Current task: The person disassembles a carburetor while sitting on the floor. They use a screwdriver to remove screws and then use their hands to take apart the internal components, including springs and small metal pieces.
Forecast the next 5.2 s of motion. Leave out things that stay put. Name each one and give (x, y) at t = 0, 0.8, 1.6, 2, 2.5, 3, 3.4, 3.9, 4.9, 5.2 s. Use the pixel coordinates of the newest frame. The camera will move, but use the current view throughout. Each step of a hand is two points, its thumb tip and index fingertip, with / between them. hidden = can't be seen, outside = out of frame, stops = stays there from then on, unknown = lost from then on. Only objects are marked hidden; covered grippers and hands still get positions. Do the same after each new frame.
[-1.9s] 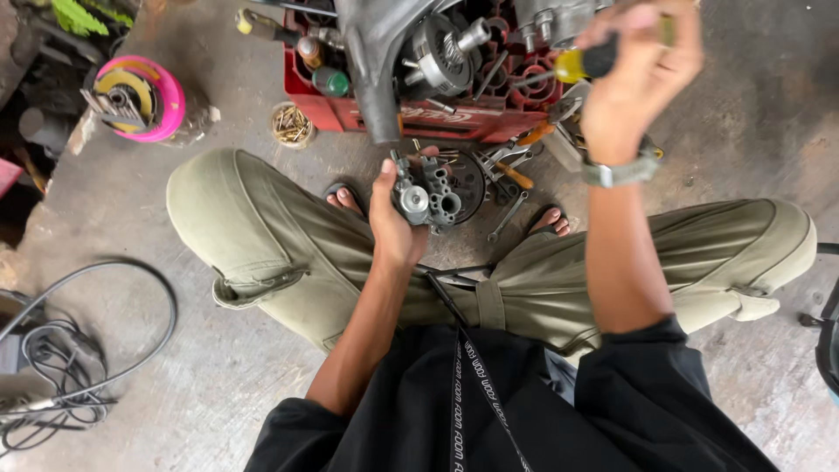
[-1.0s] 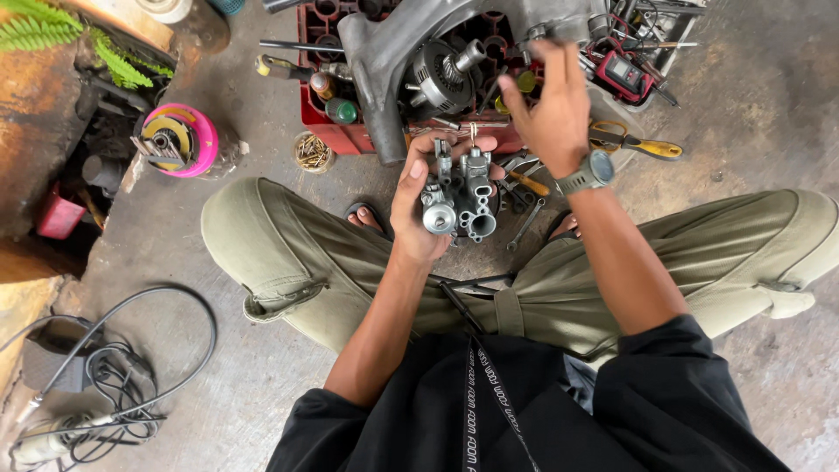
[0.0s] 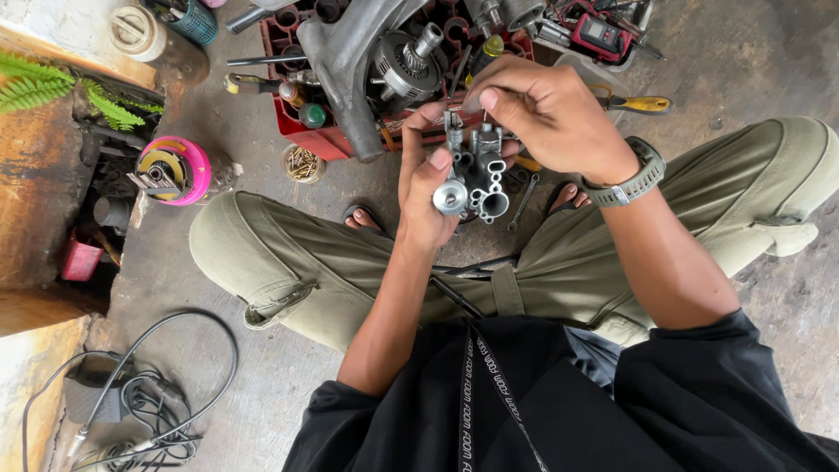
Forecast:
gray metal carburetor body: (472, 170) (469, 181) (470, 179) (465, 181) (475, 186) (474, 211) (483, 221) (482, 212) (422, 173) (425, 182)
small spring-loaded valve with metal cap: hidden hidden hidden hidden hidden hidden (483, 216) (487, 197) hidden hidden
left hand: (446, 156)/(445, 112) (445, 166)/(450, 142) (447, 165)/(453, 131) (440, 170)/(441, 137) (453, 181)/(457, 134) (460, 236)/(448, 159) (490, 260)/(458, 178) (503, 261)/(470, 155) (425, 184)/(402, 151) (426, 193)/(413, 152)
right hand: (484, 94)/(469, 108) (469, 90)/(475, 107) (473, 87)/(479, 102) (487, 71)/(500, 100) (481, 107)/(483, 110) (515, 157)/(497, 130) (505, 208)/(495, 196) (501, 181)/(506, 173) (507, 64)/(528, 19) (459, 61)/(489, 35)

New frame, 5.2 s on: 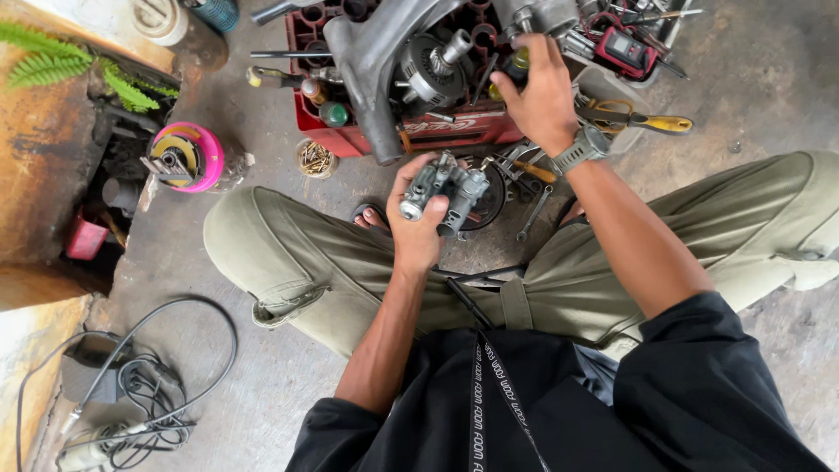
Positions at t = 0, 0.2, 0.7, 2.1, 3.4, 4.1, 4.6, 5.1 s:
gray metal carburetor body: (443, 191) (445, 192) (455, 204) (459, 214) (456, 222) (465, 232) (459, 218) (459, 213)
yellow and black screwdriver: (513, 69) (534, 58) (672, 156) (538, 203) (515, 220) (553, 244) (499, 188) (489, 172)
left hand: (444, 203)/(432, 159) (430, 188)/(436, 161) (450, 196)/(456, 168) (456, 204)/(468, 185) (457, 212)/(469, 191) (469, 218)/(481, 201) (454, 204)/(466, 185) (455, 198)/(464, 181)
right hand: (485, 68)/(516, 44) (523, 55)/(544, 28) (821, 172)/(774, 97) (654, 249)/(653, 209) (550, 264)/(621, 227) (674, 322)/(623, 280) (634, 199)/(643, 143) (649, 179)/(633, 132)

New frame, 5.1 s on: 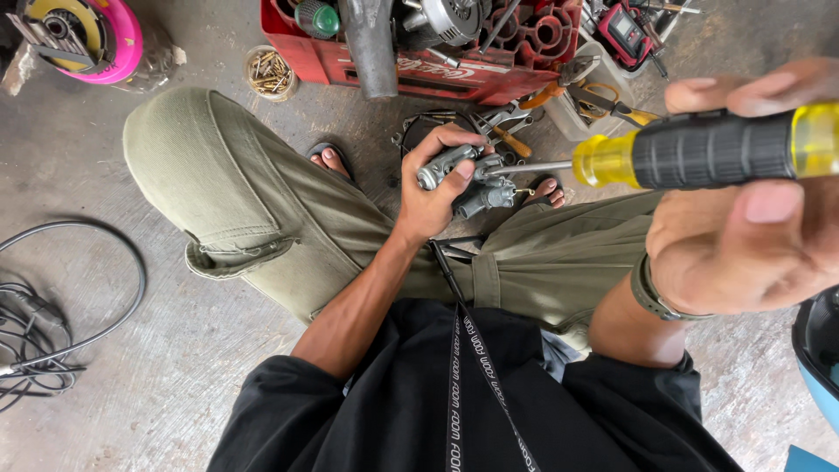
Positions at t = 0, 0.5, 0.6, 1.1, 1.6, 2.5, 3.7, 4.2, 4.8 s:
gray metal carburetor body: (469, 180) (465, 178) (465, 177) (465, 173) (464, 170) (462, 166) (449, 150) (457, 154) (488, 184)
yellow and black screwdriver: (675, 155) (667, 142) (666, 146) (668, 122) (669, 105) (670, 77) outside (527, 24) (543, 36)
left hand: (471, 162)/(479, 144) (466, 159)/(477, 141) (467, 160)/(476, 142) (465, 155)/(475, 139) (464, 148)/(470, 136) (461, 145)/(470, 131) (439, 129)/(447, 112) (455, 127)/(450, 108) (498, 161)/(482, 126)
right hand: (785, 195)/(774, 132) (782, 175)/(788, 108) (717, 181)/outside (719, 141)/outside (711, 132)/outside (731, 93)/outside outside (518, 29)/outside (542, 186)/(541, 153)

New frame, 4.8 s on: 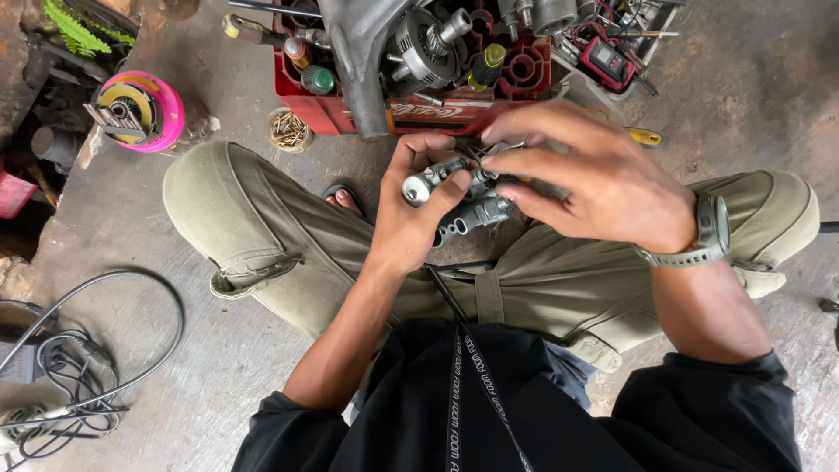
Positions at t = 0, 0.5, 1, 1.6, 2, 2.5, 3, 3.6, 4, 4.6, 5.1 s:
gray metal carburetor body: (459, 197) (473, 211) stops
small spring-loaded valve with metal cap: (485, 176) (499, 192) stops
left hand: (463, 176)/(449, 149) (481, 205)/(464, 162) (485, 206)/(464, 167) (483, 207)/(462, 168) (482, 206)/(461, 168) (483, 206)/(462, 167) (483, 205)/(464, 168) (482, 204)/(461, 166) stops
right hand: (499, 192)/(490, 163) (519, 193)/(510, 174) (523, 197)/(518, 184) (523, 197)/(515, 182) (521, 206)/(518, 187) (523, 196)/(517, 180) (527, 197)/(525, 187) (521, 198)/(518, 179) (520, 192)/(524, 183) (516, 197)/(515, 178) (519, 195)/(515, 177)

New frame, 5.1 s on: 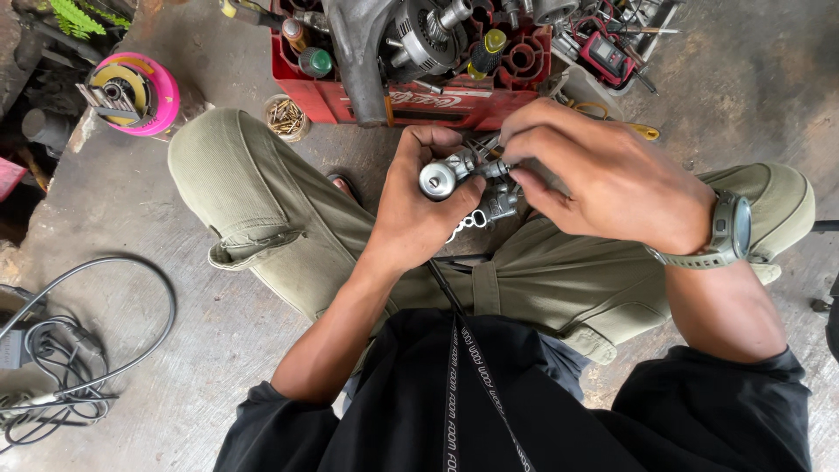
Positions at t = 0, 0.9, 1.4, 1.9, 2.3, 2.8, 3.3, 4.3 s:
small spring-loaded valve with metal cap: (501, 168) (509, 165) (509, 165) (509, 163) (514, 164) (518, 162) (514, 162) (540, 165)
left hand: (477, 183)/(455, 144) (478, 180)/(458, 144) (481, 180)/(459, 144) (483, 178)/(460, 143) (483, 179)/(461, 144) (486, 181)/(462, 143) (486, 178)/(464, 143) (498, 184)/(480, 149)
right hand: (516, 172)/(513, 154) (520, 177)/(513, 150) (521, 172)/(516, 158) (524, 171)/(522, 157) (525, 168)/(516, 151) (524, 172)/(514, 145) (520, 174)/(517, 150) (546, 169)/(550, 156)

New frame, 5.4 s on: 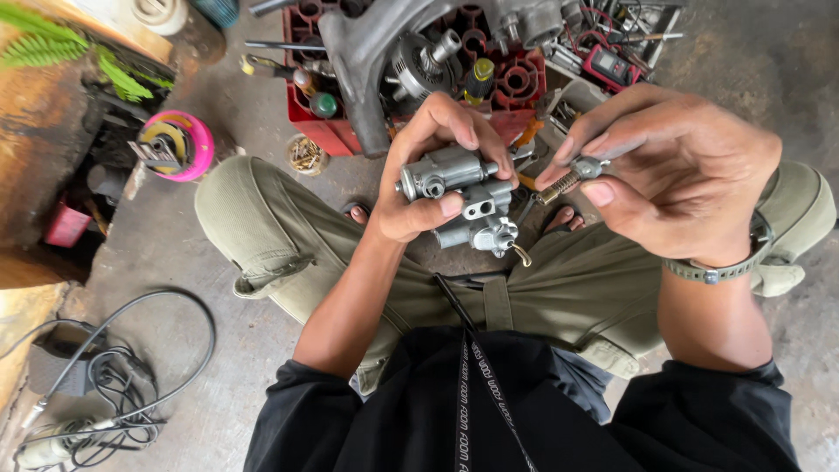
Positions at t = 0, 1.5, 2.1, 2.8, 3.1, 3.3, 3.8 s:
gray metal carburetor body: (461, 198) (491, 87) (488, 77) (504, 93) (500, 97) (492, 96) (492, 99)
small spring-loaded valve with metal cap: (572, 180) (588, 65) (575, 60) (604, 28) (606, 25) (601, 21) (594, 23)
left hand: (459, 201)/(466, 149) (483, 86)/(499, 11) (487, 77)/(495, 3) (533, 108)/(561, 49) (536, 101)/(556, 46) (524, 106)/(554, 35) (524, 110)/(565, 31)
right hand: (588, 187)/(601, 145) (603, 68)/(608, 40) (590, 69)/(605, 34) (624, 51)/(647, 24) (617, 46)/(652, 18) (612, 45)/(651, 13) (612, 38)/(638, 12)

